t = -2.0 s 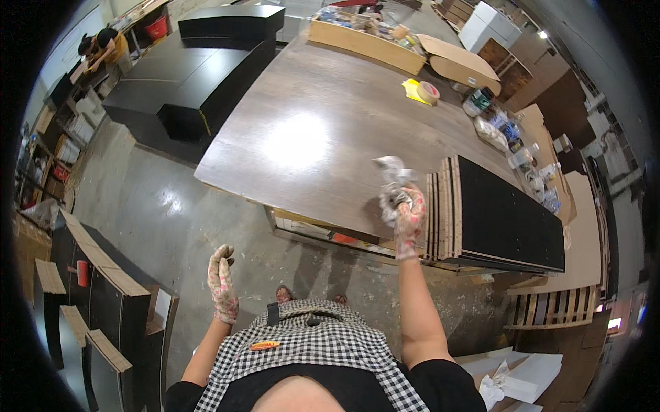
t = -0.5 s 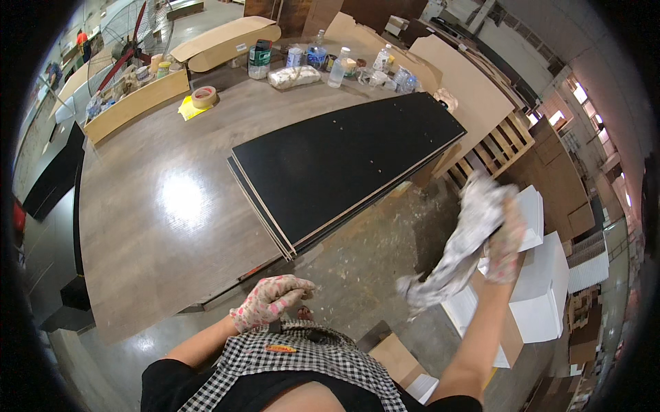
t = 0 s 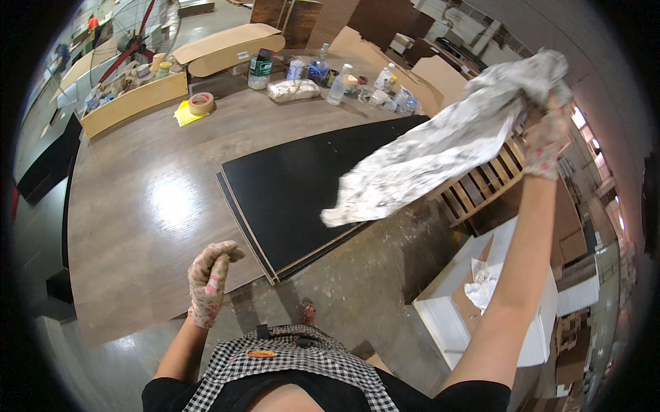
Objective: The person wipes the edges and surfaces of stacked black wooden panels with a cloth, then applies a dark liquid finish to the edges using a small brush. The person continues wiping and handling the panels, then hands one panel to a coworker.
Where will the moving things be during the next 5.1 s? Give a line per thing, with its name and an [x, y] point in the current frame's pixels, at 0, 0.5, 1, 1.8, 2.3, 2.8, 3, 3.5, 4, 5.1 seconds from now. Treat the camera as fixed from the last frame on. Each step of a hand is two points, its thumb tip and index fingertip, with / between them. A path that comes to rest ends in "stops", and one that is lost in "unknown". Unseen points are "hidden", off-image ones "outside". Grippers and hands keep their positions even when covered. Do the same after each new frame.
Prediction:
stained white cloth: [443, 144] [253, 217] [356, 143] [390, 132] [467, 158] [441, 145] [470, 141] [422, 127] [419, 128] [459, 146]
blue-handled scraper: hidden hidden hidden hidden [423, 120] [423, 120] [423, 120] [423, 120] [418, 120] [457, 132]
left hand: [225, 257]/[234, 247] [229, 203]/[228, 184] [262, 161]/[266, 148] [393, 137]/[394, 126] [393, 137]/[390, 124] [395, 135]/[398, 120] [415, 139]/[415, 118] [426, 126]/[418, 124] [422, 129]/[419, 125] [460, 137]/[451, 131]
right hand: [538, 100]/[549, 93] [273, 220]/[263, 191] [359, 161]/[358, 143] [406, 128]/[404, 123] [482, 162]/[484, 159] [450, 167]/[446, 162] [473, 144]/[469, 145] [457, 134]/[454, 132] [417, 123]/[417, 117] [435, 132]/[432, 125]

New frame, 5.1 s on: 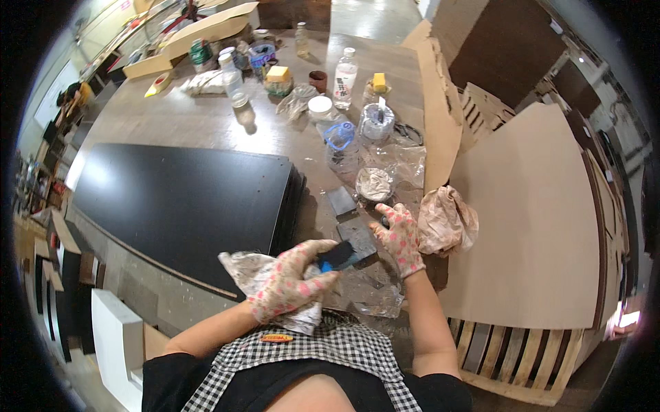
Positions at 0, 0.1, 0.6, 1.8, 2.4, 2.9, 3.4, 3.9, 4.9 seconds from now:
stained white cloth: [263, 283] [282, 294] [298, 285] [318, 274] [315, 275] [308, 281] [332, 294] [351, 295] [358, 305]
blue-handled scraper: [335, 256] [349, 263] [358, 251] [383, 253] [379, 254] [371, 263] [362, 266] [365, 271] [368, 281]
left hand: [334, 276]/[332, 244] [349, 282]/[345, 253] [361, 267]/[355, 242] [381, 268]/[378, 246] [380, 266]/[373, 244] [371, 275]/[367, 257] [358, 277]/[356, 260] [362, 282]/[364, 264] [364, 293]/[370, 273]
right hand: [374, 223]/[382, 207] [388, 218]/[389, 211] [407, 217]/[405, 212] [405, 218]/[402, 213] [407, 211]/[404, 205] [400, 217]/[399, 210] [472, 263]/[473, 252] [387, 345]/[383, 342] [371, 345]/[367, 344]

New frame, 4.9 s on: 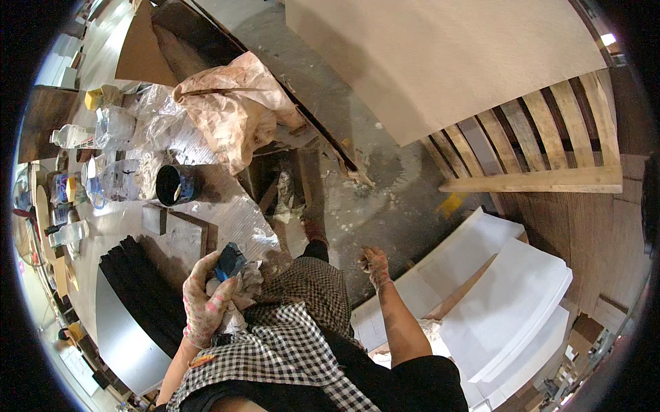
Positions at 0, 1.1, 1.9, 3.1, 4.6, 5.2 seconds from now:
stained white cloth: [239, 299] [253, 323] [235, 337] [206, 321] [217, 313] [212, 328]
blue-handled scraper: [228, 263] [249, 275] [235, 291] [183, 263] [201, 260] [184, 271]
left hand: [231, 283]/[221, 254] [255, 298]/[241, 268] [245, 310]/[226, 280] [195, 280]/[174, 258] [201, 281]/[195, 259] [193, 288]/[182, 272]
right hand: [364, 247]/[361, 247] [213, 395]/[187, 376] [263, 335]/[251, 329] [261, 304]/[263, 291] [417, 148]/[408, 130] [184, 191]/[180, 173]

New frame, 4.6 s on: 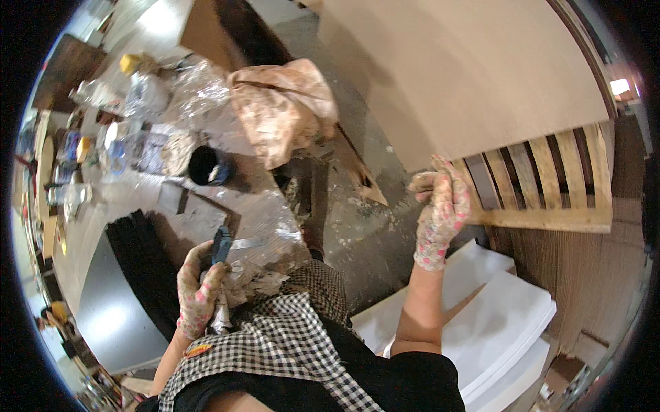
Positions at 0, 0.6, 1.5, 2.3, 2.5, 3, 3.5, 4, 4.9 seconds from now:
stained white cloth: [229, 301] [219, 316] [217, 295] [219, 280] [216, 279] [217, 276] [215, 271] [205, 271] [222, 258]
blue-handled scraper: [221, 246] [200, 254] [213, 229] [212, 207] [214, 207] [212, 203] [214, 198] [204, 200] [195, 208]
small metal spatula: [213, 173] [213, 173] [220, 154] [213, 165] [217, 154] [216, 155] [233, 157] [239, 159] [231, 173]
left hand: [219, 266]/[214, 245] [208, 273]/[197, 255] [218, 247]/[209, 231] [219, 225]/[209, 212] [222, 224]/[211, 211] [218, 218]/[210, 206] [221, 216]/[209, 204] [211, 215]/[196, 201] [200, 221]/[192, 212]
right hand: [441, 174]/[436, 159] [221, 174]/[220, 157] [220, 154]/[222, 150] [214, 154]/[213, 152] [217, 148]/[212, 145] [218, 153]/[213, 147] [246, 149]/[234, 144] [247, 143]/[244, 147] [236, 161]/[233, 164]

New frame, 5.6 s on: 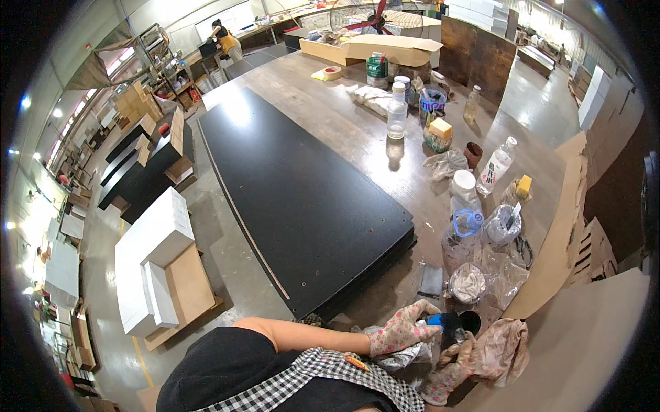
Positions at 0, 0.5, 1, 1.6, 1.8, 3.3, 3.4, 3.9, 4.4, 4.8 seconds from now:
stained white cloth: [404, 353] [403, 355] [396, 360] [282, 254] [278, 231] [346, 205] [345, 204] [340, 221] [304, 284] [286, 200]
blue-handled scraper: [443, 321] [440, 322] [428, 322] [275, 180] [284, 168] [372, 167] [374, 166] [378, 185] [378, 263] [447, 329]
small metal spatula: [460, 336] [463, 336] [477, 329] [472, 333] stops
gray sanding block: [431, 280] [431, 280] [431, 280] [431, 280] [431, 280] [419, 232] [395, 267] [397, 279] [399, 290] [400, 298]
left hand: [438, 329]/[436, 315] [434, 330]/[432, 315] [419, 331]/[420, 312] [259, 198]/[266, 178] [269, 176]/[275, 164] [363, 169]/[368, 162] [364, 168]/[369, 163] [369, 191]/[381, 186] [339, 266]/[367, 248] [337, 229]/[345, 200]
right hand: [469, 342]/[467, 335] [470, 343]/[468, 335] [488, 339]/[489, 333] [411, 296]/[416, 289] [367, 273]/[372, 283] [411, 243]/[431, 222] [382, 277]/[401, 254] [397, 317]/[427, 307] [382, 275]/[405, 254] [448, 349]/[458, 328]

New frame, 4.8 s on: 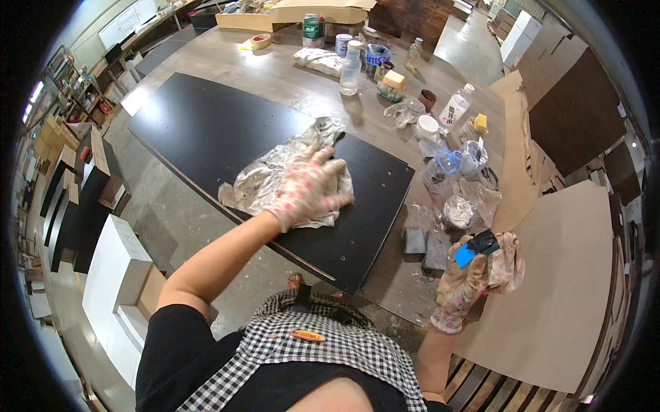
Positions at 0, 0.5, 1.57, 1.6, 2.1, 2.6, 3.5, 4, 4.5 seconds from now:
stained white cloth: [280, 177] [277, 176] [314, 132] [314, 133] [314, 134] [314, 135] [313, 131] [305, 160] [377, 183]
blue-handled scraper: [476, 248] [447, 245] [425, 189] [425, 185] [425, 181] [420, 187] [367, 305] [388, 324] [364, 315]
left hand: [348, 191]/[345, 161] [330, 198]/[336, 171] [359, 150]/[362, 141] [359, 150]/[362, 141] [359, 149]/[363, 141] [358, 149]/[361, 140] [361, 146]/[363, 137] [337, 194]/[359, 162] [403, 246]/[428, 222]
right hand: [485, 263]/[483, 245] [457, 249]/[449, 241] [420, 200]/[432, 183] [420, 199]/[431, 181] [418, 199]/[430, 181] [416, 205]/[428, 187] [360, 315]/[376, 299] [375, 335]/[395, 327] [351, 332]/[376, 319]

